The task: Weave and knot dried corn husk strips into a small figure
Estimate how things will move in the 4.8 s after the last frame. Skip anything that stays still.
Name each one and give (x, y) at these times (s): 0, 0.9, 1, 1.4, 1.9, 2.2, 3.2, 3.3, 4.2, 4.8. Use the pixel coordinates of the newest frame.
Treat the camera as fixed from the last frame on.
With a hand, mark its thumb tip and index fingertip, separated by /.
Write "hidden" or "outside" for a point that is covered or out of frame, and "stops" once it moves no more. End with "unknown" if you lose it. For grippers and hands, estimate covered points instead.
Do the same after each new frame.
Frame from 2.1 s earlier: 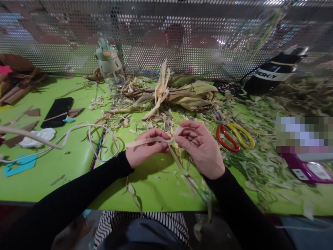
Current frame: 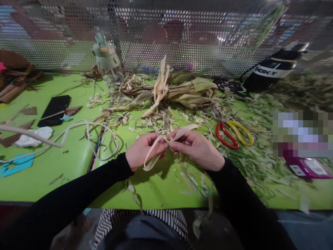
knotted corn husk strips: (170, 141) (168, 141) (168, 140) (168, 139) (167, 139) (165, 138) stops
left hand: (174, 147)/(163, 147) (170, 142)/(166, 140) (170, 143)/(166, 142) (167, 138)/(164, 142) (170, 142)/(164, 140) (166, 140)/(164, 137) (165, 137)/(160, 141) (165, 137)/(161, 142) (167, 136)/(161, 140) (167, 134)/(161, 139)
right hand: (168, 144)/(169, 141) (169, 138)/(169, 137) (168, 137)/(169, 138) (169, 137)/(170, 138) (168, 136)/(167, 139) (167, 136)/(167, 137) (165, 138)/(165, 141) (166, 137)/(165, 140) stops

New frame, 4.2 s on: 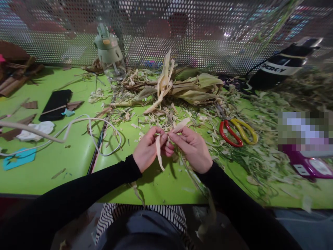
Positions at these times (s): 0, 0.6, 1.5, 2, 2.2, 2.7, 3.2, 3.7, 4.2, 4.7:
left hand: (172, 132)/(165, 137) (172, 131)/(165, 136) (167, 124)/(163, 122) (166, 127)/(166, 127) (169, 132)/(164, 130) (170, 132)/(163, 129) (174, 142)/(166, 142) (180, 138)/(170, 139) (173, 144)/(167, 142) (176, 144)/(172, 144)
right hand: (171, 134)/(169, 137) (172, 132)/(170, 136) (167, 138)/(167, 143) (169, 138)/(167, 141) (170, 137)/(170, 139) (172, 133)/(171, 133) (176, 132)/(172, 131) (174, 131)/(172, 137) (168, 141)/(166, 142) (170, 137)/(163, 136)

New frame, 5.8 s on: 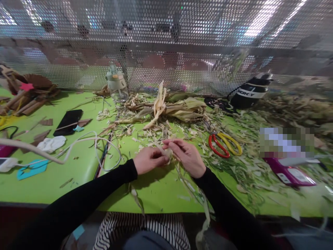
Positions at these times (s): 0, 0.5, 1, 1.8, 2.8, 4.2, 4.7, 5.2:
left hand: (169, 159)/(165, 164) (169, 154)/(166, 158) (167, 161)/(167, 155) (167, 158)/(167, 153) (168, 156)/(166, 154) (169, 159)/(170, 158) (169, 160)/(169, 159) (168, 157)/(168, 155)
right hand: (169, 143)/(163, 143) (167, 150)/(165, 151) (169, 149)/(168, 150) (170, 150)/(169, 153) (168, 154)/(165, 157) (173, 158)/(172, 160) (171, 157)/(172, 159) (171, 153)/(168, 152)

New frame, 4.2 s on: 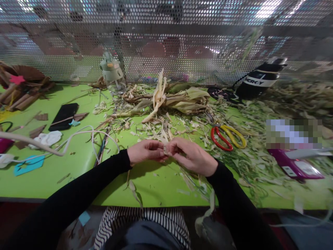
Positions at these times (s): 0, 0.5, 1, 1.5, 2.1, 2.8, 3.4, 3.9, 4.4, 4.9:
knotted corn husk strips: (166, 149) (167, 148) (167, 146) (167, 144) (163, 138) (170, 145) (168, 147) (167, 148) (172, 157) (166, 146)
left hand: (168, 154)/(169, 152) (169, 154)/(168, 153) (168, 151)/(167, 149) (169, 148)/(165, 146) (163, 136)/(160, 133) (172, 150)/(168, 147) (173, 153)/(168, 148) (168, 154)/(165, 151) (174, 159)/(169, 162) (166, 141)/(163, 147)
right hand: (173, 152)/(172, 154) (171, 151)/(172, 153) (171, 147)/(168, 146) (170, 143)/(170, 142) (156, 164)/(160, 168) (169, 138)/(167, 139) (166, 140)/(162, 140) (168, 139)/(171, 132) (164, 143)/(164, 145) (169, 141)/(172, 149)

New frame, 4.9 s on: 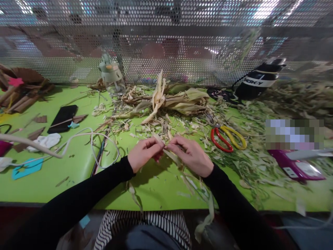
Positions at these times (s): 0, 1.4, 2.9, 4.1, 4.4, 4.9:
left hand: (166, 143)/(163, 149) (166, 148)/(163, 147) (167, 154)/(161, 156) (168, 150)/(163, 148) (167, 147)/(166, 146) (166, 147)/(164, 144)
right hand: (169, 143)/(172, 151) (167, 147)/(165, 143) (168, 147)/(171, 144) (168, 144)/(167, 145) (168, 142)/(162, 140) (168, 143)/(161, 137)

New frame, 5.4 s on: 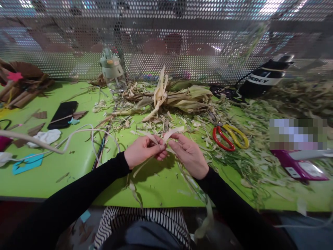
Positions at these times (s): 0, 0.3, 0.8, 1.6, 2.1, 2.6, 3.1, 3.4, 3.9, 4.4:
knotted corn husk strips: (165, 144) (167, 145) (166, 146) (161, 141) (163, 144) (162, 142) (164, 142) (165, 148) (167, 156) (169, 153)
left hand: (170, 145)/(165, 147) (167, 139)/(170, 148) (173, 148)/(169, 150) (164, 140)/(161, 137) (168, 144)/(166, 142) (165, 142)/(165, 139) (164, 143)/(163, 139) (171, 157)/(167, 155) (177, 164)/(170, 163) (172, 157)/(169, 160)
right hand: (169, 141)/(165, 138) (168, 142)/(165, 143) (168, 140)/(166, 143) (165, 151)/(159, 149) (157, 161)/(151, 160) (162, 156)/(159, 158) (175, 140)/(168, 141) (165, 144)/(164, 141) (167, 143)/(168, 146) (168, 142)/(167, 144)

